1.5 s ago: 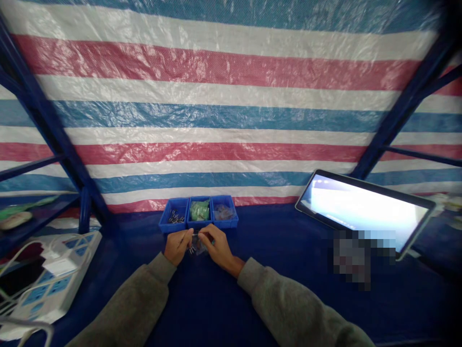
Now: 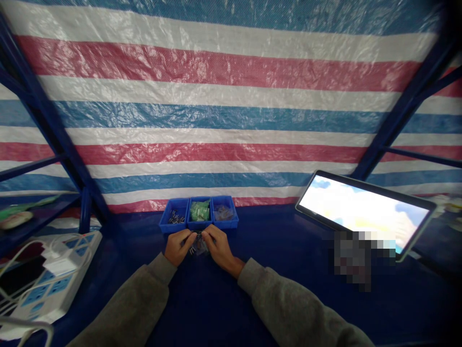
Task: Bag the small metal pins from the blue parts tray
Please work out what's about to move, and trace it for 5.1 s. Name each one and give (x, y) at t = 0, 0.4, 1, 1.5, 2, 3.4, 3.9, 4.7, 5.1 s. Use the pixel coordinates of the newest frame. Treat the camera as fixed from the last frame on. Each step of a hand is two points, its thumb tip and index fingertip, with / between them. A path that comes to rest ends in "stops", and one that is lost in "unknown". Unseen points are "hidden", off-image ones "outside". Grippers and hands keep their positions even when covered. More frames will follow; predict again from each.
small clear plastic bag: (199, 238) (198, 238) (199, 238) (196, 238) (197, 238) (196, 237) (194, 238) (195, 239) (184, 246)
left hand: (195, 235)/(192, 245) (193, 234)/(191, 247) (194, 234)/(197, 235) (191, 232)/(196, 224) (195, 233)/(197, 229) (191, 232)/(194, 229) (189, 229)/(193, 223) (194, 233)/(195, 225) (181, 225)/(185, 220)
right hand: (205, 233)/(204, 243) (204, 233)/(203, 241) (203, 233)/(201, 241) (205, 232)/(202, 239) (207, 230)/(203, 236) (204, 232)/(201, 236) (207, 230)/(202, 234) (202, 236)/(200, 239) (208, 230)/(201, 230)

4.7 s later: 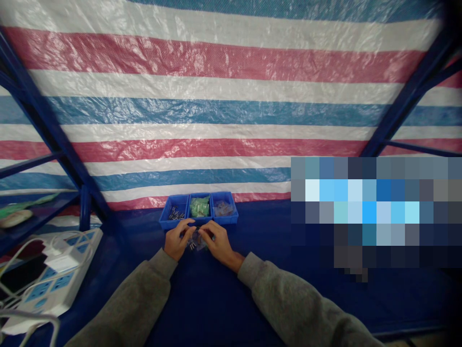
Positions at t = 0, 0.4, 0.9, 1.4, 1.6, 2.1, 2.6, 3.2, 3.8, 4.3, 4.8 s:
small clear plastic bag: (195, 235) (184, 242) (184, 242) (185, 238) (185, 238) (191, 238) (193, 233) (198, 232) stops
left hand: (194, 229)/(194, 221) (181, 222)/(185, 216) (179, 216)/(180, 211) (191, 245)/(185, 237) (187, 247)/(184, 238) (190, 244)/(189, 240) (191, 229)/(193, 228) (194, 228)/(196, 226) (198, 232)/(199, 230) (197, 232)/(201, 225) (194, 229)/(198, 225)

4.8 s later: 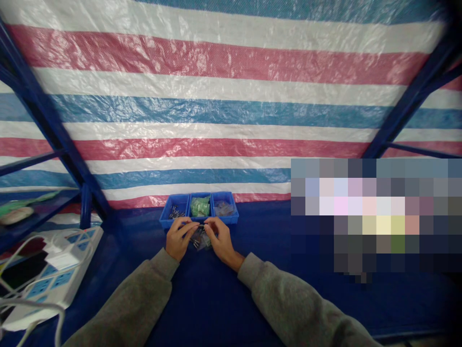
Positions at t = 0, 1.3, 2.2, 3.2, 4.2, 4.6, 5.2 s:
small clear plastic bag: (201, 229) (202, 229) (199, 229) (220, 214) (200, 227) (202, 232) (201, 232)
right hand: (207, 226)/(204, 226) (210, 225)/(205, 223) (207, 227)/(203, 226) (220, 216)/(219, 213) (205, 228)/(204, 220) (206, 228)/(204, 230) (205, 229)/(202, 231)

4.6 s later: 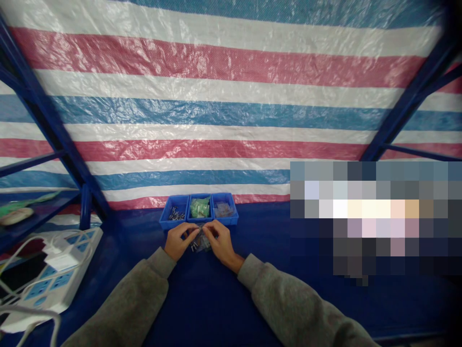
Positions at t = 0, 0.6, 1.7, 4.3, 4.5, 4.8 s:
left hand: (198, 232)/(198, 229) (197, 234)/(198, 232) (198, 231)/(196, 223) (191, 226)/(193, 223) (191, 225)/(194, 220) (196, 228)/(192, 221)

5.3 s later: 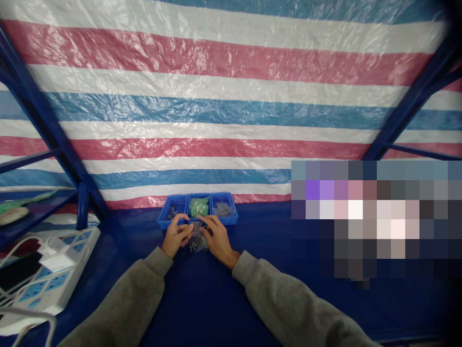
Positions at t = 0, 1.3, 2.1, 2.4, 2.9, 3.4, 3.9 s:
small clear plastic bag: (196, 228) (198, 232) (195, 225) (199, 230) (210, 215) (203, 232) (202, 232)
left hand: (194, 225)/(190, 221) (196, 231)/(196, 228) (195, 226)/(190, 218) (196, 230)/(196, 224) (191, 225)/(192, 224) (196, 233)/(196, 231) (201, 233)/(199, 234)
right hand: (204, 230)/(198, 219) (202, 230)/(199, 232) (204, 231)/(199, 222) (204, 229)/(201, 228) (216, 215)/(214, 213) (207, 228)/(204, 226) (209, 227)/(204, 227)

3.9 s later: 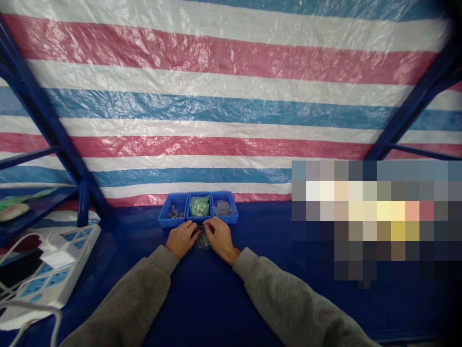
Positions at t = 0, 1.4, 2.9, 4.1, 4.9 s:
left hand: (200, 232)/(198, 232) (191, 226)/(192, 226) stops

